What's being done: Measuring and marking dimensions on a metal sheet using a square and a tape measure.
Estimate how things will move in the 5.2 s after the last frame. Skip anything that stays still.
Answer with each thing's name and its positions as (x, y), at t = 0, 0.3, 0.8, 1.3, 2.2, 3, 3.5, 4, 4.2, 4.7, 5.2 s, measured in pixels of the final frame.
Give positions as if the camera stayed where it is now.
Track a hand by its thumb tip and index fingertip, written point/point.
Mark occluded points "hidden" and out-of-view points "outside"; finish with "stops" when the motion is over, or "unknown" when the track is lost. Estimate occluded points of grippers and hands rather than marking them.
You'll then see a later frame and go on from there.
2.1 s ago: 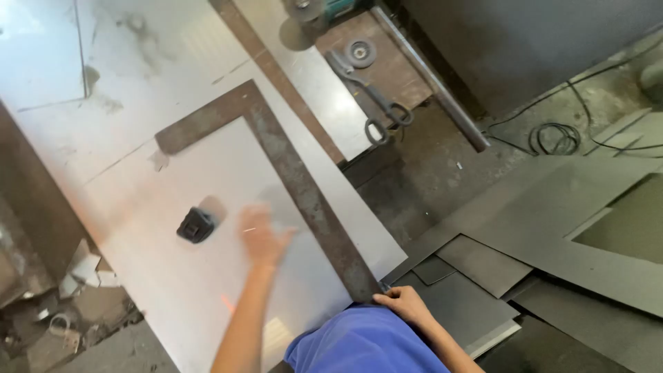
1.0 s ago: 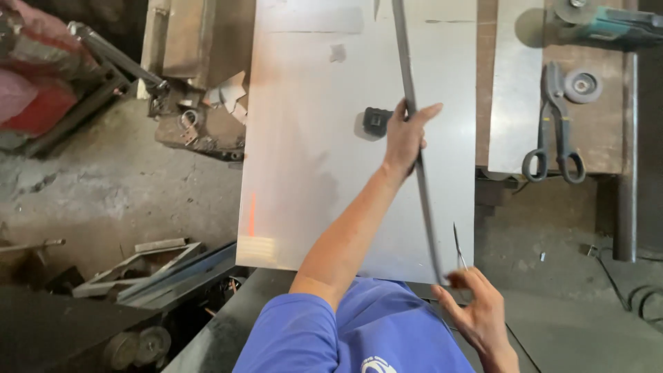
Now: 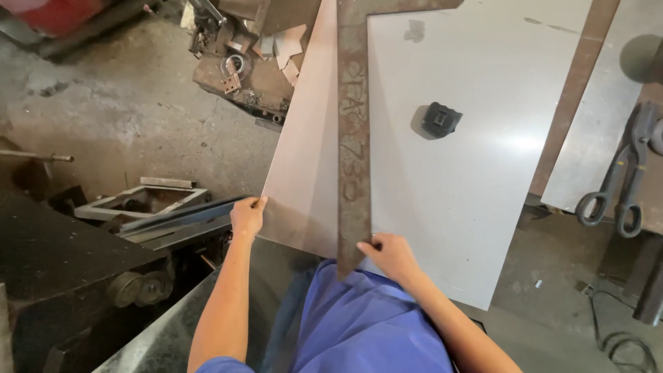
rusty L-shaped steel square: (353, 109) (330, 108) (344, 107) (327, 103) (323, 101) (331, 93) (333, 95) (333, 93) stops
thin metal scriber: (363, 228) (332, 214) (368, 148) (313, 180) (321, 148) (357, 103) (357, 48) (331, 47) stops
left hand: (265, 196)/(259, 200) (270, 202)/(268, 210) (270, 228)/(277, 227) (282, 236)/(283, 235) (270, 229)/(273, 229) (269, 231)/(271, 237) (267, 237)/(270, 243) (269, 243)/(271, 249) (270, 245)/(272, 252) (272, 245)/(275, 249) (271, 241)/(274, 243)
right hand: (361, 246)/(373, 250) (333, 230)/(335, 230) (370, 164)/(366, 164) (305, 193)/(314, 192) (315, 182)/(326, 128) (343, 120)/(357, 94) (350, 83)/(359, 32) (348, 78)/(324, 39) (350, 77)/(326, 43) stops

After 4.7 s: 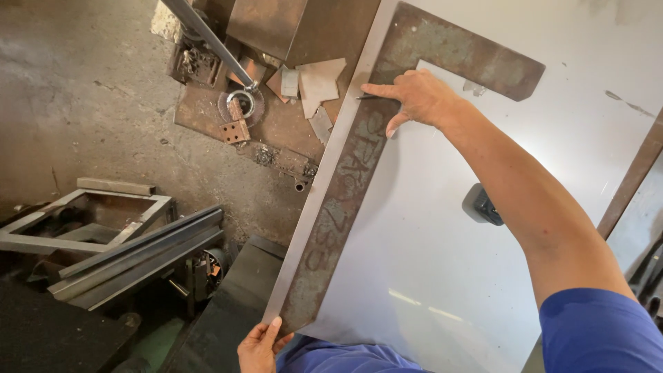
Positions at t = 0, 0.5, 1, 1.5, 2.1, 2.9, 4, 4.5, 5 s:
rusty L-shaped steel square: (363, 145) (364, 143) (362, 148) (356, 157) (354, 162) (365, 142) (365, 152) stops
thin metal scriber: (371, 97) (369, 97) (379, 98) (384, 95) (387, 90) (382, 92) (353, 184) (348, 149) (385, 16)
left hand: (275, 320)/(279, 324) (276, 321)/(279, 321) (280, 317)/(284, 322) (278, 316)/(282, 316) (277, 315)/(280, 322) (331, 275)/(319, 255) (353, 176)/(352, 194) (354, 153)/(350, 159) (382, 23)/(380, 22)
right hand: (391, 138)/(366, 89) (391, 135)/(366, 87) (393, 134)/(368, 85) (396, 127)/(372, 83) (394, 121)/(368, 76) (397, 128)/(374, 82) (371, 164)/(389, 85) (367, 157)/(384, 69) (369, 154)/(389, 66)

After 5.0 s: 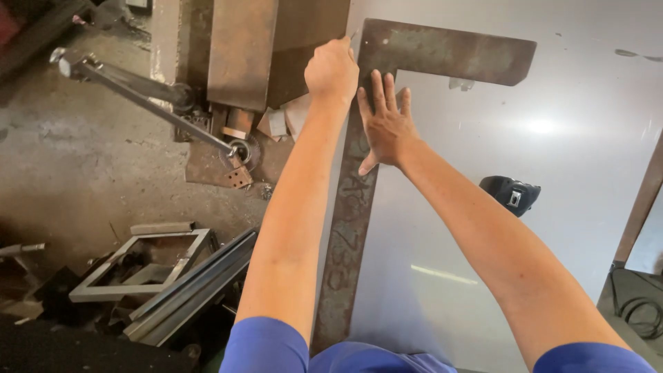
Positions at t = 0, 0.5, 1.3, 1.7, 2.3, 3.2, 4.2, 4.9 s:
thin metal scriber: (351, 40) (340, 133) (326, 260) (290, 298) (287, 307) (323, 258) hidden hidden
left hand: (349, 48)/(348, 46) (356, 36)/(356, 39) (318, 287)/(317, 259) (292, 314)/(287, 299) (289, 323)/(284, 309) (321, 278)/(318, 259) (343, 169)/(340, 159) (352, 48)/(351, 43)
right hand: (364, 176)/(365, 88) (364, 175)/(364, 90) (366, 178)/(365, 91) (365, 177)/(361, 97) (347, 287)/(346, 209) (348, 292)/(344, 213) (350, 287)/(347, 212) (351, 285)/(346, 210)

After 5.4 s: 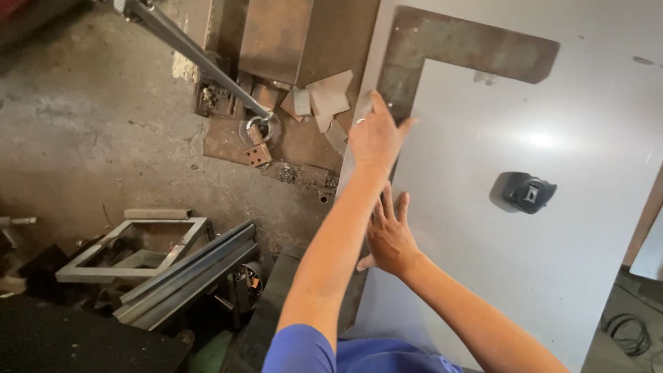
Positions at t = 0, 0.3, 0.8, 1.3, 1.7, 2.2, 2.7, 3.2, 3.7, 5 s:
rusty L-shaped steel square: (392, 135) (390, 117) (395, 114) (394, 120) (394, 124) (394, 124) (394, 124) (394, 124) (394, 124) (399, 180)
thin metal scriber: (387, 109) (394, 98) (398, 97) (398, 102) (406, 102) (409, 96) hidden hidden hidden (344, 361)
left hand: (410, 119)/(371, 95) (413, 116)/(370, 95) (413, 115)/(373, 94) (414, 116)/(373, 92) (414, 111)/(377, 82) (415, 109)/(378, 80) (384, 62)/(377, 68) (381, 34)/(383, 39) (367, 124)/(365, 118) (357, 366)/(357, 367)
right hand: (361, 273)/(365, 199) (358, 252)/(356, 200) (361, 244)/(356, 204) (367, 243)/(360, 199) (365, 270)/(366, 198) (364, 252)/(365, 190) (360, 250)/(368, 177) (363, 250)/(370, 176) (365, 252)/(370, 178) (382, 250)/(402, 229)

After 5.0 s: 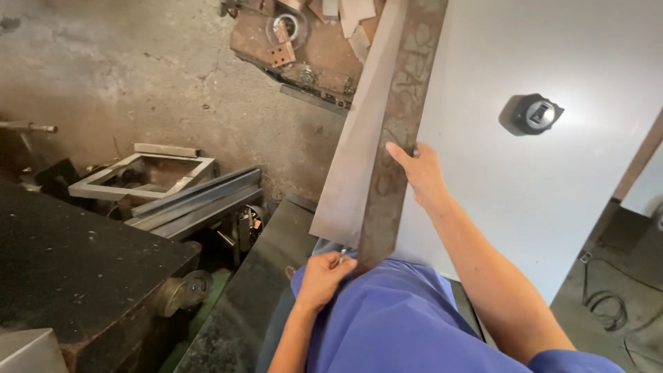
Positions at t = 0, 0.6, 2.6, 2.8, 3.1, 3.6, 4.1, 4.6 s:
rusty L-shaped steel square: (410, 83) (591, 97) (549, 91) (543, 96) (612, 83) outside outside outside
thin metal scriber: (340, 258) (312, 250) hidden (279, 199) (291, 232) (394, 235) (555, 239) (553, 262)
left hand: (351, 262)/(351, 265) (319, 248)/(319, 257) unknown
right hand: (387, 150)/(406, 140) (539, 183)/(549, 191) (460, 235)/(495, 222) (443, 235)/(486, 220) (490, 231)/(532, 215) (617, 215)/(662, 197) (567, 251)/(544, 244) (555, 262)/(541, 260)

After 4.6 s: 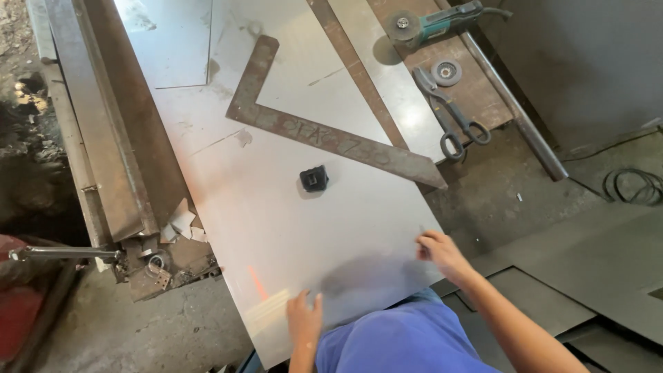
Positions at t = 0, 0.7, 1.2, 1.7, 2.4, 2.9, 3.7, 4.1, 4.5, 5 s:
black tape measure: (314, 179) (314, 179) (314, 179) (314, 179) (314, 179) (314, 179) (314, 179) (314, 179) (314, 178) (281, 253)
thin metal scriber: (423, 239) (452, 296) (456, 299) (462, 305) (460, 307) (454, 303) (471, 301) (384, 203) (332, 224) hidden
large silver metal sheet: (300, 176) (298, 188) (302, 194) (303, 210) (301, 212) (299, 207) (301, 202) (290, 194) (265, 200) (265, 200)
left hand: (319, 296)/(305, 291) (261, 331)/(259, 345) (243, 333)/(255, 341) (239, 339)/(251, 349) (243, 338)/(254, 348) (257, 335)/(264, 342) (259, 337)/(268, 344) (247, 334)/(247, 344) (265, 282)/(254, 257) (266, 284)/(252, 256)
right hand: (421, 238)/(417, 244) (448, 265)/(451, 275) (456, 265)/(454, 277) (472, 264)/(460, 275) (469, 265)/(457, 276) (448, 267)/(453, 274) (465, 268)/(467, 277) (368, 204)/(384, 184) (302, 190)/(330, 163) (264, 259)/(296, 244)

